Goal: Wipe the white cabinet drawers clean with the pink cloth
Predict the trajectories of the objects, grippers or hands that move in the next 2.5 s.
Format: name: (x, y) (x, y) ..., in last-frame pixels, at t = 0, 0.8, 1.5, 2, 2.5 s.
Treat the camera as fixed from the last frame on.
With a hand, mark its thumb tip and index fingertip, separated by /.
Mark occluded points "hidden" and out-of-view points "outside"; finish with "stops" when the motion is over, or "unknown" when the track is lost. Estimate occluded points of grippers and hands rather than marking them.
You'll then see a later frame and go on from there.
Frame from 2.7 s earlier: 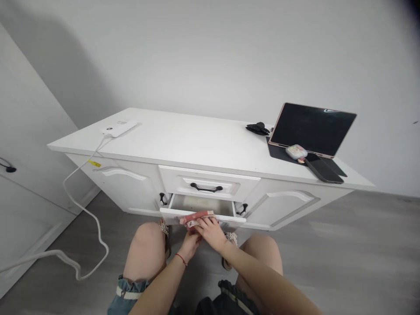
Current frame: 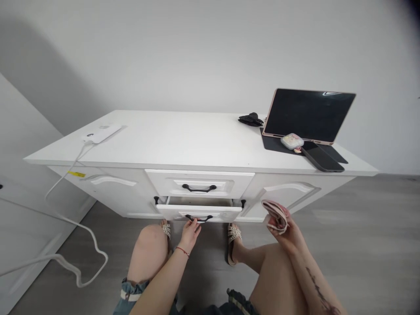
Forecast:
pink patterned cloth: (276, 216) (256, 249) outside outside outside
white drawer with black handle: (198, 214) (201, 204) (197, 216) stops
left hand: (197, 219)/(194, 221) (205, 208)/(206, 213) outside/(185, 299) outside (154, 312)/(159, 284)

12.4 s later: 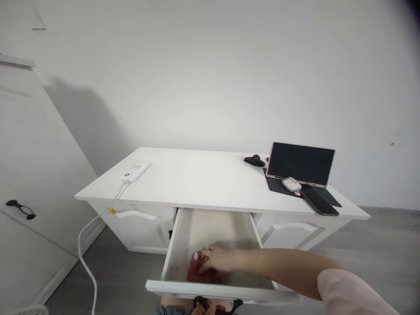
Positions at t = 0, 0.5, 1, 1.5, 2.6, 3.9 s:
pink patterned cloth: (203, 270) (216, 219) (227, 254) (243, 247) (177, 256) (219, 249)
white drawer with black handle: hidden hidden (216, 283) (217, 271) (217, 243) hidden
right hand: (214, 277)/(200, 273) (223, 224)/(216, 220) (238, 257)/(225, 251) (256, 259)/(240, 241) (180, 270)/(173, 262) (223, 258)/(217, 251)

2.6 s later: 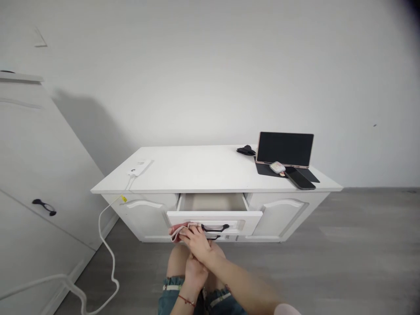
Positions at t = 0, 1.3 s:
pink patterned cloth: (181, 231) (215, 222)
right hand: (185, 241)/(178, 235) (219, 228)/(213, 223)

